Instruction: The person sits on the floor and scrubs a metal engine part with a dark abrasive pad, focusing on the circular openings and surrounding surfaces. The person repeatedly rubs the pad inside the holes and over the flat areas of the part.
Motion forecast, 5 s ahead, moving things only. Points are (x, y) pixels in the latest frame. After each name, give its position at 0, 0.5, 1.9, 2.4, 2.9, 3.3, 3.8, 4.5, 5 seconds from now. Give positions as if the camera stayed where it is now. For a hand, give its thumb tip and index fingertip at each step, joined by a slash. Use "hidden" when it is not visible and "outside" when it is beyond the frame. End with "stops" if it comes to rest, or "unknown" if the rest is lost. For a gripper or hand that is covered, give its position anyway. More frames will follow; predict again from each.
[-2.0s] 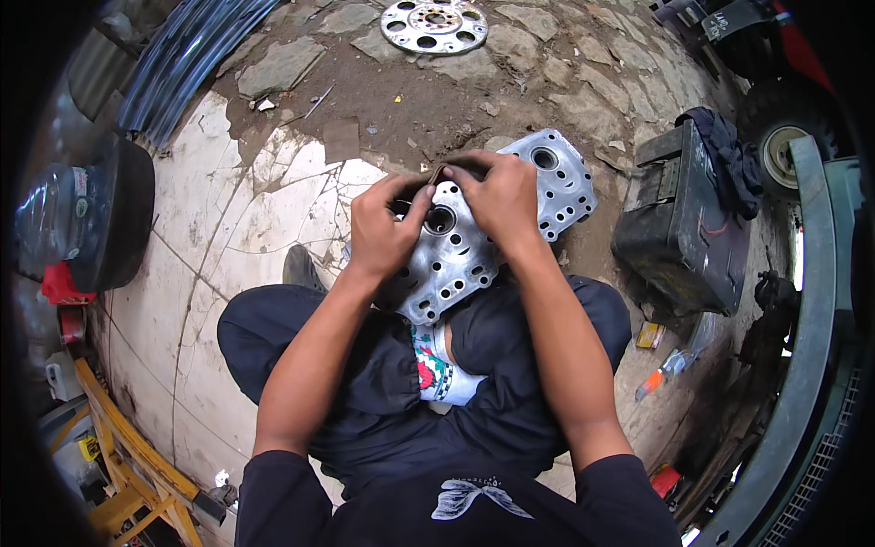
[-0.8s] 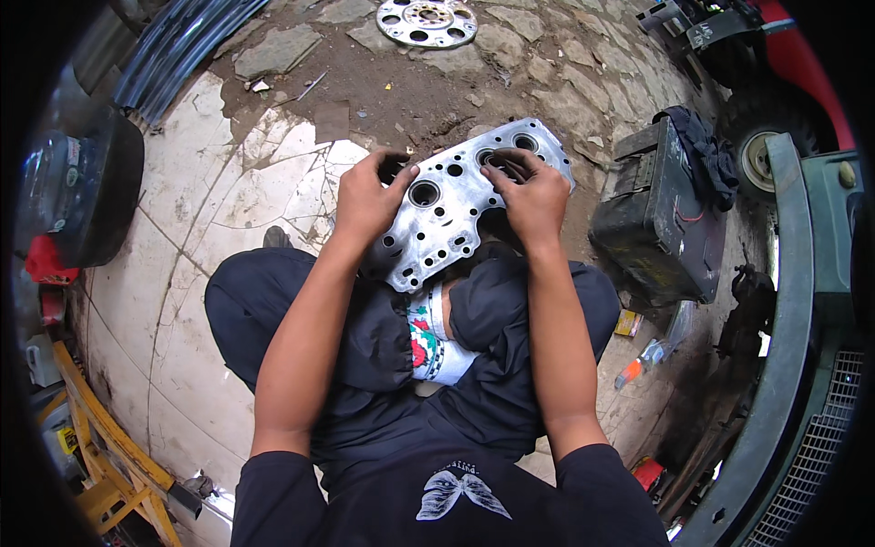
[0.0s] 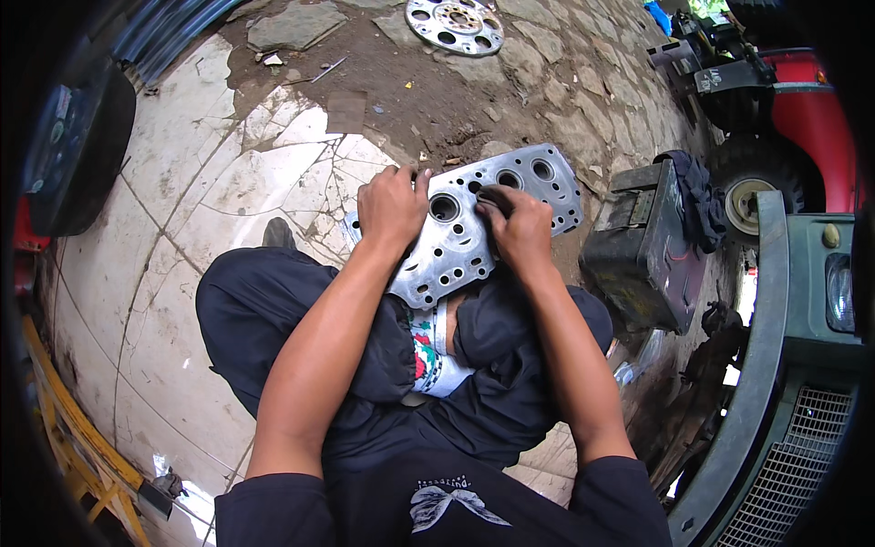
dark abrasive pad: (489, 200) (482, 200) (485, 208) (493, 202) (496, 188) (497, 185) (506, 185) (500, 195) (493, 180)
left hand: (427, 172)/(408, 177) (426, 178)/(399, 195) (433, 181)/(404, 195) stops

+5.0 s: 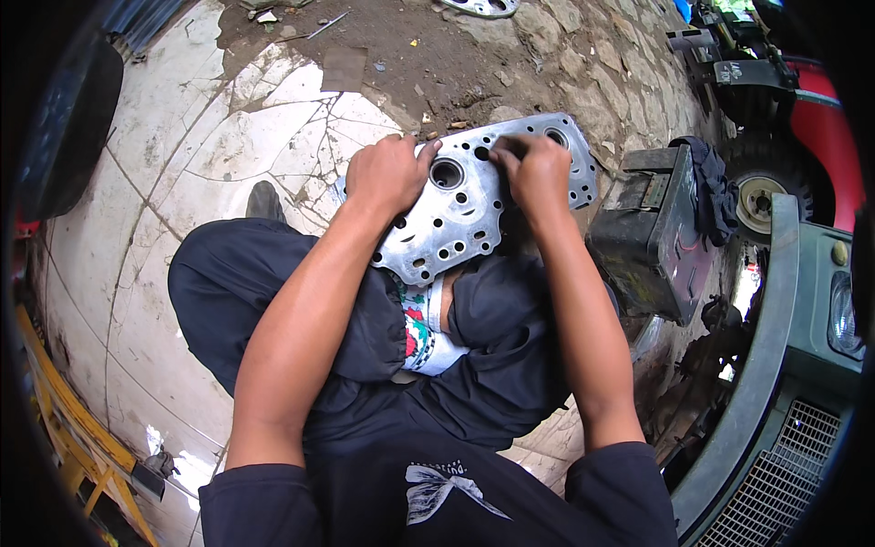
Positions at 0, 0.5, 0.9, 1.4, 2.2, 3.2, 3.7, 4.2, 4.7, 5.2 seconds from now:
dark abrasive pad: (502, 148) (510, 169) (511, 165) (502, 137) (502, 152) (510, 195) (506, 163) (500, 159) (503, 189) (508, 186)
left hand: (437, 147)/(406, 159) (436, 148)/(406, 156) (439, 148)/(410, 153) (445, 148)/(417, 153) (447, 150)/(419, 154) (437, 146)/(400, 159) (444, 157)/(408, 154) (438, 160)/(407, 158) (423, 156)/(409, 158) (423, 157)/(414, 157)
right hand: (496, 152)/(504, 143) (499, 175)/(509, 165) (501, 173)/(509, 154) (495, 148)/(501, 135) (498, 162)/(506, 150) (500, 194)/(509, 186) (499, 169)/(511, 160) (492, 165)/(507, 159) (491, 185)/(509, 179) (496, 187)/(516, 179)

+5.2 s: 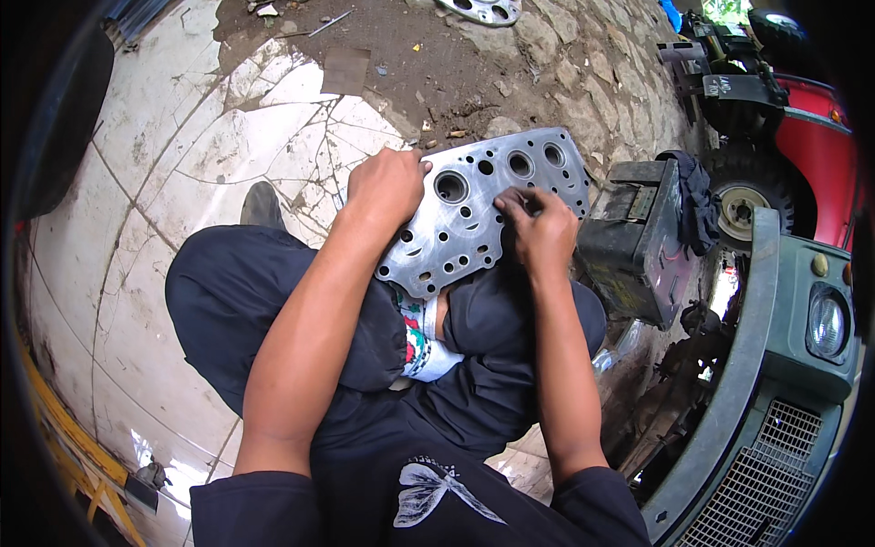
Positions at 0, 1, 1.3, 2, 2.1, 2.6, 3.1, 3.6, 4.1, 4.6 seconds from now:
dark abrasive pad: (509, 200) (489, 165) (504, 206) (487, 189) (487, 188) (478, 157) (470, 156) (480, 180) (484, 188) (481, 170)
left hand: (426, 167)/(415, 165) (423, 160)/(406, 162) (422, 165)/(401, 171) stops
right hand: (497, 200)/(516, 193) (482, 167)/(503, 162) (496, 205)/(511, 200) (477, 190)/(496, 182) (476, 191)/(494, 184) (471, 163)/(488, 158) (464, 161)/(484, 157) (473, 184)/(491, 177) (476, 193)/(490, 186) (472, 170)/(490, 167)

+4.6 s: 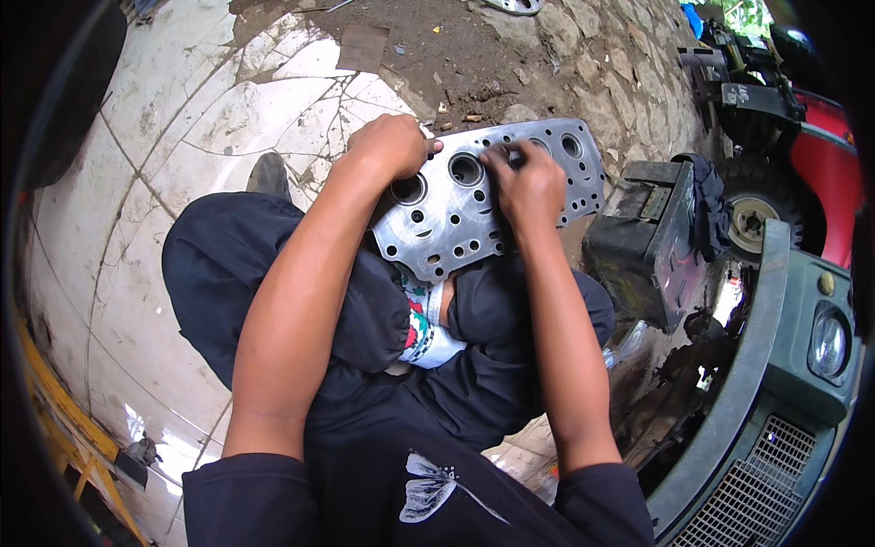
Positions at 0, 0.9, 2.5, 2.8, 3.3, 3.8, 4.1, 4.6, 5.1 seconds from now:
dark abrasive pad: (494, 155) (493, 153) (478, 154) (476, 141) (472, 139) (469, 145) (466, 146) (461, 141) (456, 130)
left hand: (435, 145)/(405, 152) (440, 146)/(402, 152) (429, 149)/(412, 152) (433, 146)/(412, 151) (432, 146)/(408, 151) (430, 145)/(412, 145) (433, 147)/(413, 147) (430, 144)/(411, 147) (435, 123)/(399, 145)
right hand: (485, 154)/(503, 152) (482, 155)/(502, 151) (466, 157)/(487, 149) (467, 145)/(490, 139) (464, 146)/(485, 139) (458, 142)/(479, 138) (459, 147)/(479, 143) (453, 136)/(475, 132) (449, 137)/(472, 134)

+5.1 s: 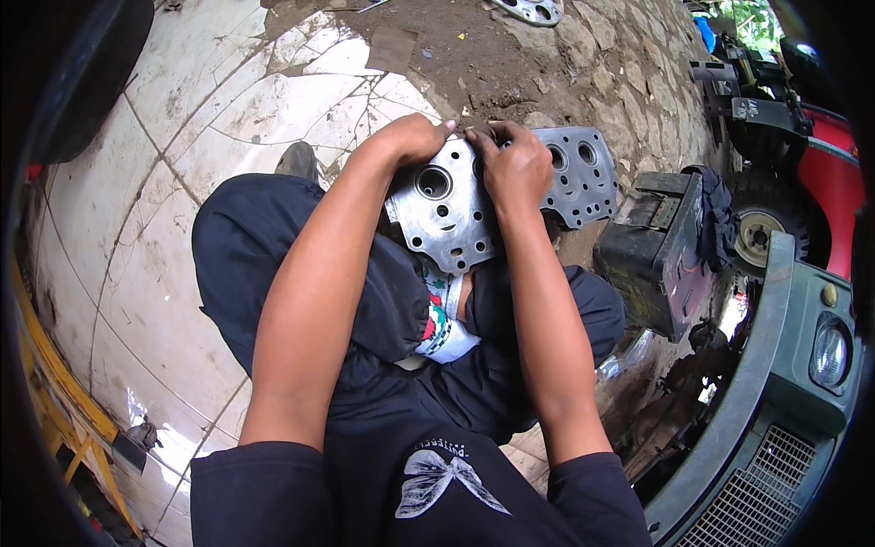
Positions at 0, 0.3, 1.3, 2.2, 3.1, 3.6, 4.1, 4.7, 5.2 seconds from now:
dark abrasive pad: (480, 133) (478, 136) (480, 136) (503, 165) (500, 144) (503, 150) (510, 168) (502, 129) (510, 151)
right hand: (473, 139)/(494, 137) (473, 142)/(495, 142) (473, 139)/(494, 137) (500, 166)/(519, 159) (491, 149)/(507, 141) (494, 154)/(510, 147) (500, 166)/(515, 160) (496, 136)/(512, 134) (501, 149)/(519, 148)

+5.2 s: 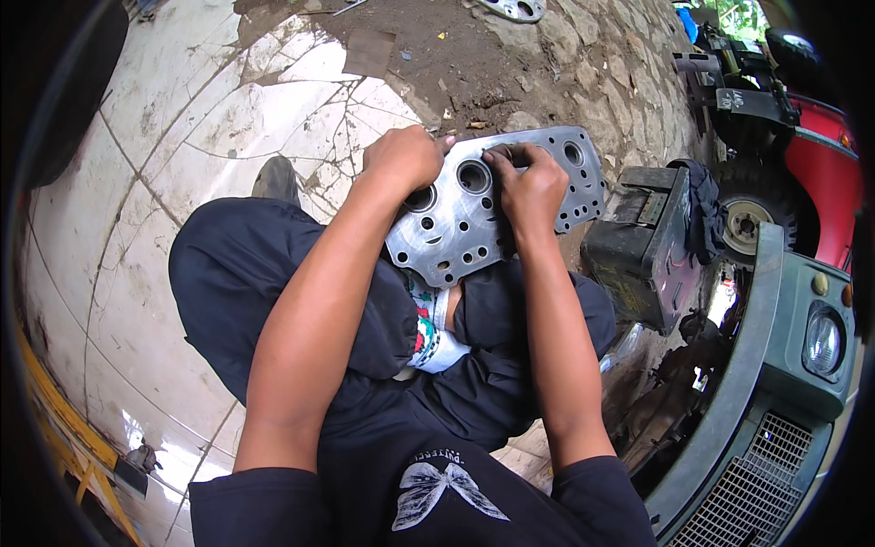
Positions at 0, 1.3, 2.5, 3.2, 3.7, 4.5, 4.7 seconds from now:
dark abrasive pad: (498, 155) (495, 155) (443, 172) (401, 153) (441, 183) (432, 172) (445, 197)
silver metal cylinder head: (492, 196) (491, 196) (501, 193) (501, 193) (485, 190) (483, 190) (470, 187)
left hand: (451, 140)/(419, 156) (452, 140)/(418, 151) (461, 182)/(462, 160) (424, 159)/(422, 138) (451, 194)/(451, 170) (441, 176)/(437, 167) (448, 192)/(449, 182)
right hand: (488, 152)/(507, 151) (488, 154)/(506, 151) (534, 183)/(567, 154) (514, 184)/(567, 146) (535, 171)/(550, 152) (534, 171)/(555, 152) (567, 157)/(591, 153)

